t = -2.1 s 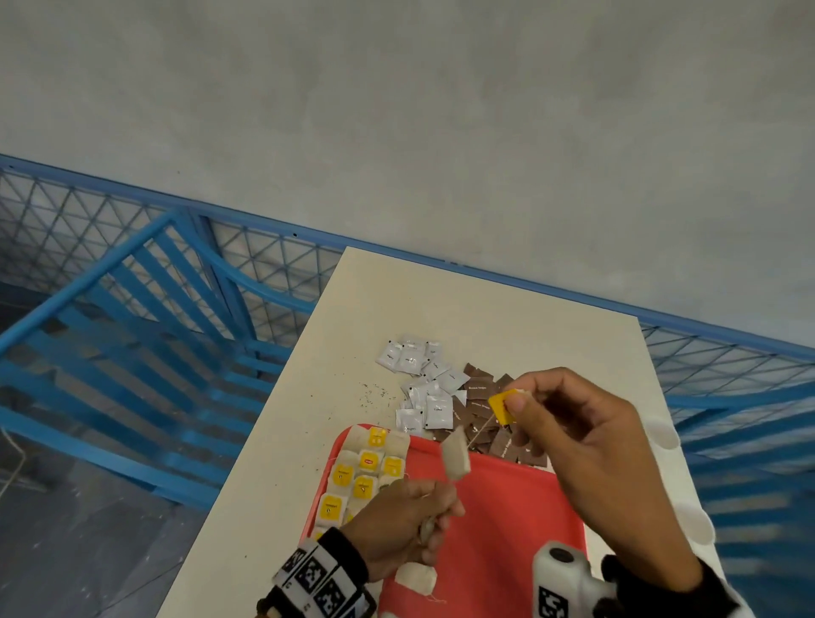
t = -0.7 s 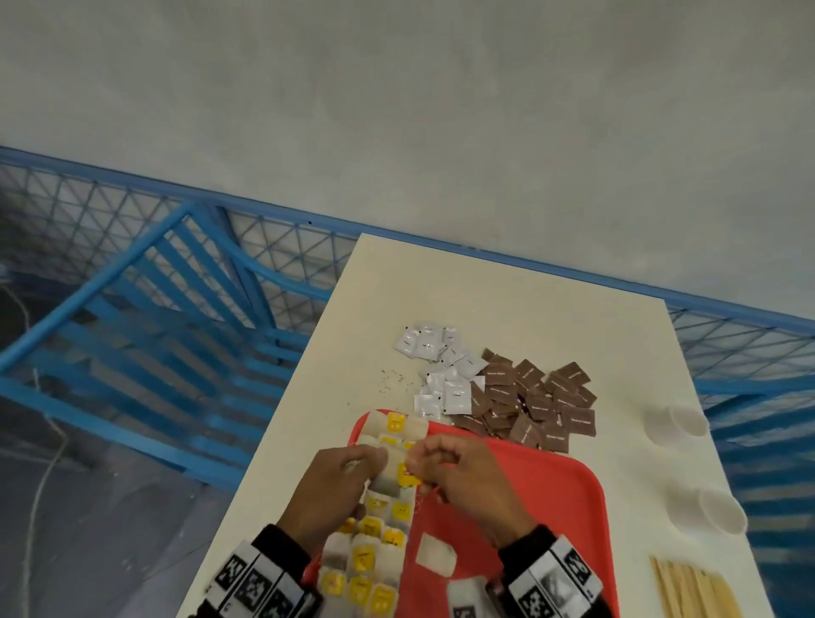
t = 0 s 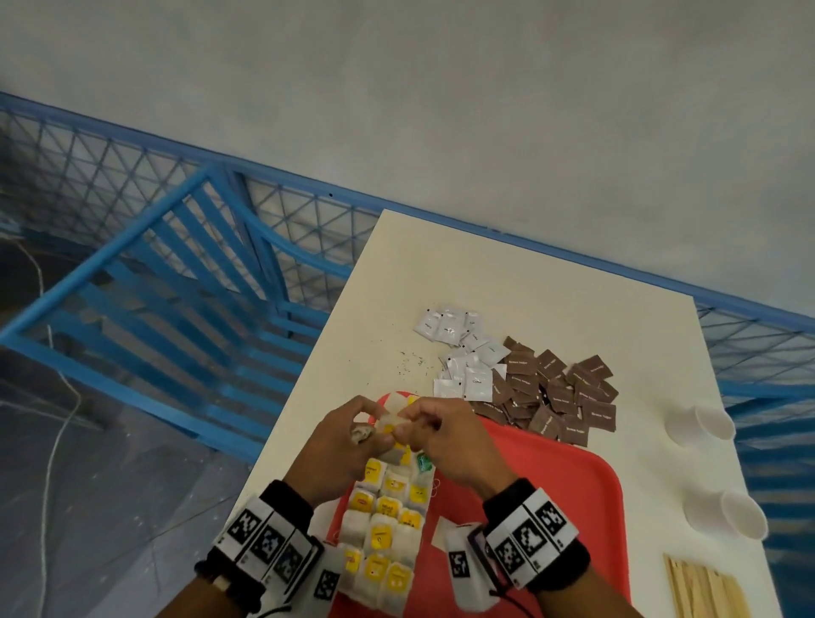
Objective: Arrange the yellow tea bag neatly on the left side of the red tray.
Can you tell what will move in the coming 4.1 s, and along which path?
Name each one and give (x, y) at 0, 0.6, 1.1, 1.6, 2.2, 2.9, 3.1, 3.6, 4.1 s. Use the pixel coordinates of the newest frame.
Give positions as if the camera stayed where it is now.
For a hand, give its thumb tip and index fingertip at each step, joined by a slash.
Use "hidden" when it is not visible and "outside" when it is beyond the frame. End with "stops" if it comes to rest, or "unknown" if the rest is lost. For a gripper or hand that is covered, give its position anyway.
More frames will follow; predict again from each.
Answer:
yellow-tagged tea bag: (388, 429) (392, 483) stops
yellow-tagged tea bag: (444, 534) (444, 534) (444, 534) (444, 534) (456, 539) (496, 492) (498, 460) (432, 451) (417, 489)
left hand: (392, 435)/(387, 423) (370, 509)/(376, 496) (372, 495)/(374, 492) (383, 496)/(383, 495) (443, 538)/(449, 524) (497, 487)/(491, 494) (482, 496)/(484, 479) (418, 451)/(418, 451) (376, 483)/(378, 504)
right hand: (396, 426)/(398, 428) (402, 482)/(406, 484) (397, 478)/(409, 478) (473, 517)/(477, 520) (464, 557)/(478, 553) (503, 490)/(502, 492) (513, 457)/(511, 461) (438, 452)/(443, 461) (418, 496)/(430, 497)

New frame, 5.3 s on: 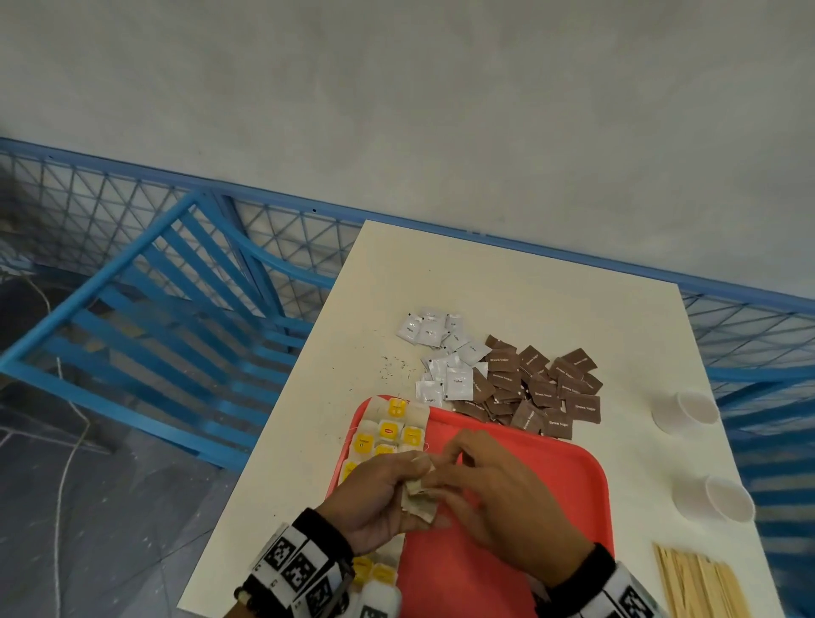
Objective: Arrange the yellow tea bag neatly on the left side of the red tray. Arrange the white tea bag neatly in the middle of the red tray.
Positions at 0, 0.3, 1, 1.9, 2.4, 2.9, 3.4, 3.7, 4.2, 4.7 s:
yellow-tagged tea bag: (419, 499) (459, 420) (385, 414) (345, 491) (348, 488) hidden hidden hidden (349, 485) (349, 485)
beige tea bag: hidden hidden hidden hidden hidden (392, 484) (425, 463) (423, 433) (377, 493) (369, 502)
left hand: (435, 459)/(454, 471) (427, 422)/(429, 463) (388, 423)/(391, 426) (325, 495)/(321, 497) (336, 478)/(313, 485) (389, 491)/(411, 453) (442, 498)/(445, 463) (416, 439)/(420, 448) (336, 499)/(327, 519) (341, 503)/(352, 506)
right hand: (433, 491)/(417, 482) (477, 421)/(471, 416) (384, 413)/(381, 413) (355, 490)/(352, 496) (347, 470)/(364, 462) (402, 461)/(401, 460) (434, 462)/(443, 468) (425, 444)/(428, 450) (380, 494)/(385, 499) (392, 482)/(382, 490)

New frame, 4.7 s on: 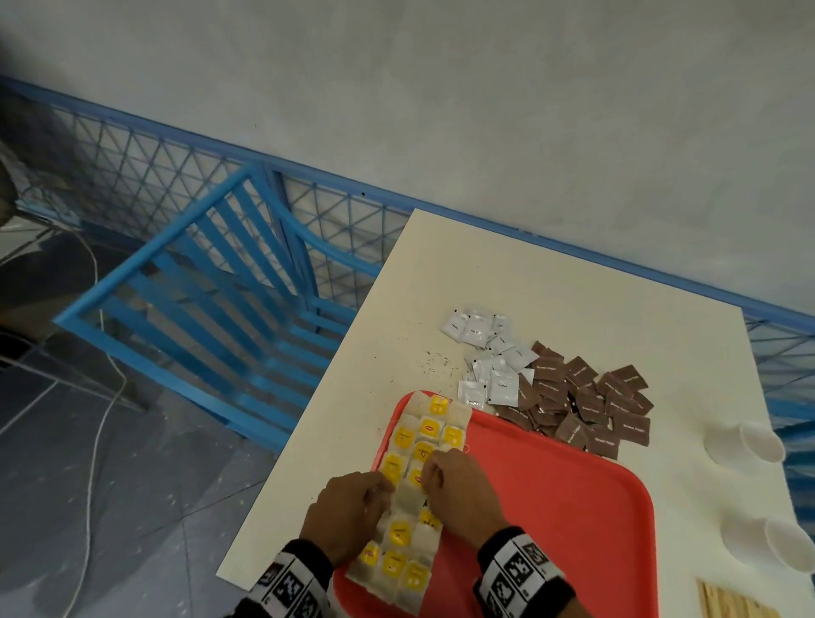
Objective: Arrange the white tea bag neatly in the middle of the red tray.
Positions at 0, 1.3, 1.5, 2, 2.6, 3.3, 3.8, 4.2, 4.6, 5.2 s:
bunch of white sachets: (476, 329) (476, 329) (478, 327) (479, 341) (475, 326) (480, 465) (508, 538) (512, 550) (500, 548) (473, 513)
left hand: (384, 497)/(392, 500) (441, 344)/(427, 352) (452, 330)/(443, 335) (475, 343)/(455, 331) (442, 354)/(436, 349) (467, 417)/(485, 444) (540, 534)/(545, 529) (551, 578)/(524, 537) (533, 543)/(518, 540) (491, 497)/(474, 508)
right hand: (434, 482)/(424, 488) (520, 338)/(513, 347) (503, 334)/(506, 310) (496, 346)/(501, 342) (474, 341)/(480, 337) (492, 456)/(476, 450) (540, 531)/(552, 524) (550, 545)/(550, 552) (546, 527)/(545, 554) (512, 524)/(525, 542)

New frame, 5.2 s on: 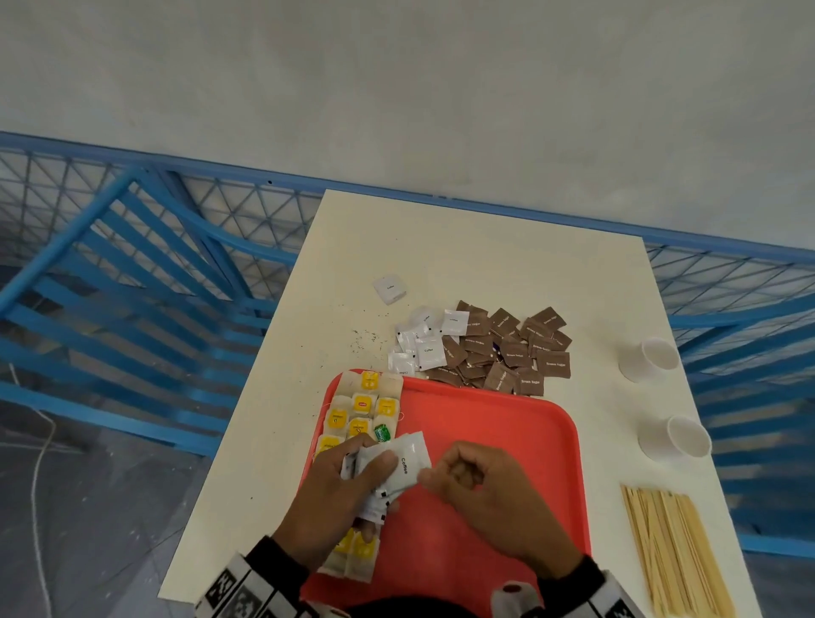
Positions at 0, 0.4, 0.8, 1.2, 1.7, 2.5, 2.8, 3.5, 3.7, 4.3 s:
bunch of white sachets: (390, 474) (388, 478) (393, 481) (395, 479) (391, 485) (393, 472) (387, 474) (386, 469) (377, 468) (349, 467)
white sachet: hidden hidden hidden (415, 457) (433, 453) (414, 456) (414, 456) (403, 457) (402, 443) (414, 405)
left hand: (396, 455)/(390, 469) (412, 484)/(388, 472) (416, 470)/(417, 457) (410, 468)/(370, 490) (405, 469)/(383, 491) (403, 469)/(379, 490) (404, 469)/(380, 490) (393, 466)/(363, 489) (394, 457)/(370, 479) (357, 458)/(332, 483)
right hand: (420, 475)/(439, 488) (420, 456)/(440, 470) (423, 453)/(440, 470) (432, 444)/(440, 465) (434, 432)/(437, 444) (437, 420)/(431, 441) (420, 432)/(424, 452) (416, 420)/(413, 428) (404, 442)/(410, 456) (420, 404)/(436, 409)

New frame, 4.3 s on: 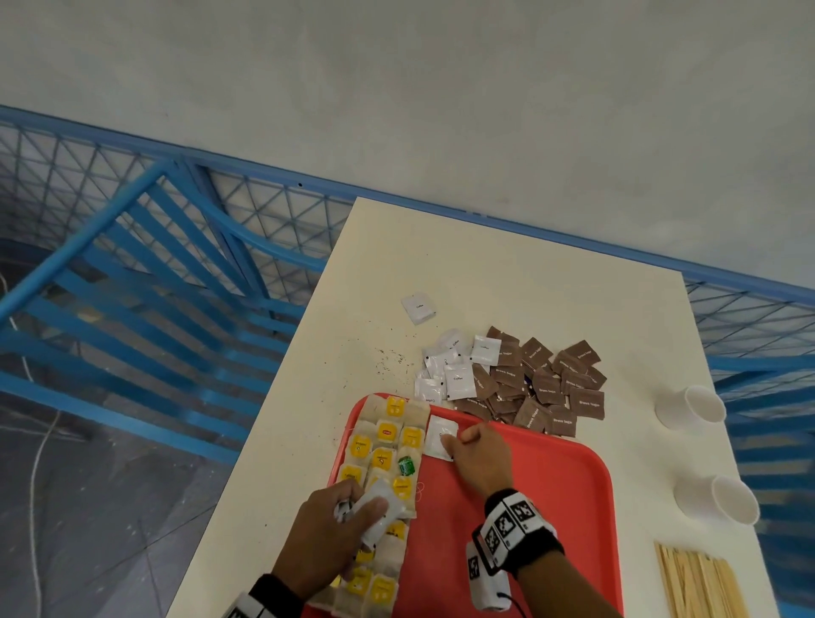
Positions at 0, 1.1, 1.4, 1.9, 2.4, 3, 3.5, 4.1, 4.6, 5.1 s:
bunch of white sachets: (376, 508) (439, 537) (396, 539) (390, 537) (394, 532) (457, 567) (371, 564) (360, 555) (408, 516) (427, 518)
white sachet: hidden (480, 502) (479, 454) (471, 446) stops
white sachet: hidden hidden hidden hidden hidden (483, 524) (443, 487) (434, 476) (443, 478) (443, 478)
left hand: (385, 499)/(357, 524) (472, 512)/(450, 527) (420, 517)/(413, 540) (415, 523)/(408, 529) (424, 556)/(422, 521) (488, 542)/(480, 552) (396, 536)/(384, 541) (384, 532)/(373, 537) (434, 515)/(422, 489) (460, 502)/(456, 523)
right hand: (447, 436)/(463, 443) (485, 515)/(485, 524) (487, 460)/(488, 472) (467, 452)/(487, 452) (479, 451)/(486, 458) (491, 511)/(493, 523) (449, 494)/(453, 505) (439, 479)/(451, 493) (423, 507)/(427, 506) (468, 522)/(469, 530)

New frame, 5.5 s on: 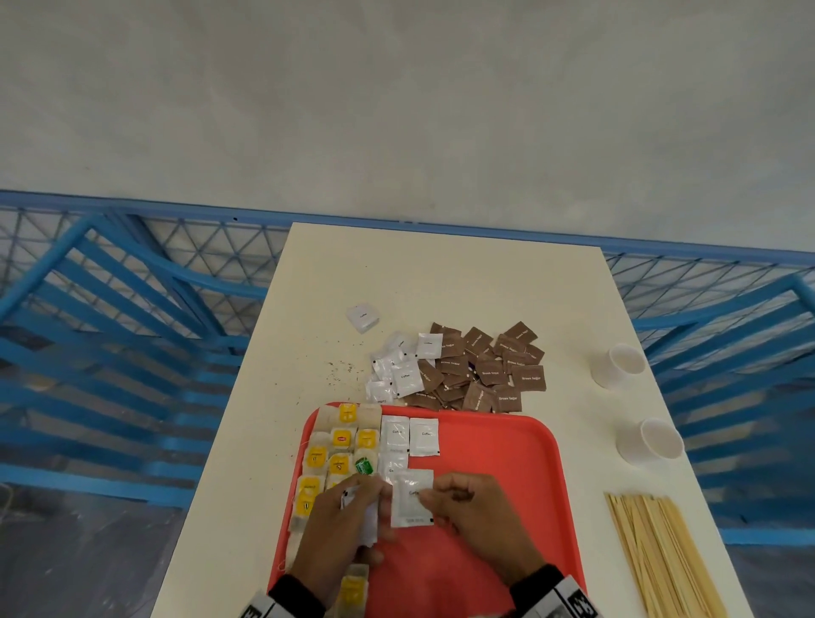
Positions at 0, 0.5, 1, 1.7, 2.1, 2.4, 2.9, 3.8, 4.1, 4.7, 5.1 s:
bunch of white sachets: (363, 513) (318, 526) (333, 515) (351, 481) (345, 461) (344, 477) (302, 510) (316, 523) (335, 512) hidden hidden
white sachet: (413, 497) (424, 473) (422, 472) hidden hidden hidden (421, 471) stops
white sachet: hidden hidden hidden (397, 485) (397, 501) (393, 488) (405, 525) (388, 520) (387, 533) stops
white sachet: hidden hidden hidden hidden hidden hidden hidden hidden hidden (412, 509) (421, 535)
left hand: (382, 480)/(398, 493) (339, 498)/(347, 519) (344, 513)/(361, 503) (391, 482)/(388, 482) (382, 454)/(373, 478) (386, 474)/(376, 494) (334, 504)/(326, 536) (329, 486)/(347, 509) (339, 538)/(359, 498) (402, 506)/(399, 524) (421, 507)/(420, 509)
right hand: (420, 494)/(422, 504) (427, 476)/(436, 481) (430, 480)/(440, 483) (410, 473)/(420, 483) (410, 487)/(415, 495) (407, 485)/(410, 491) (412, 523)/(423, 537) (396, 525)/(412, 544) (401, 503)/(419, 524) (412, 489)/(411, 490) (424, 523)/(429, 516)

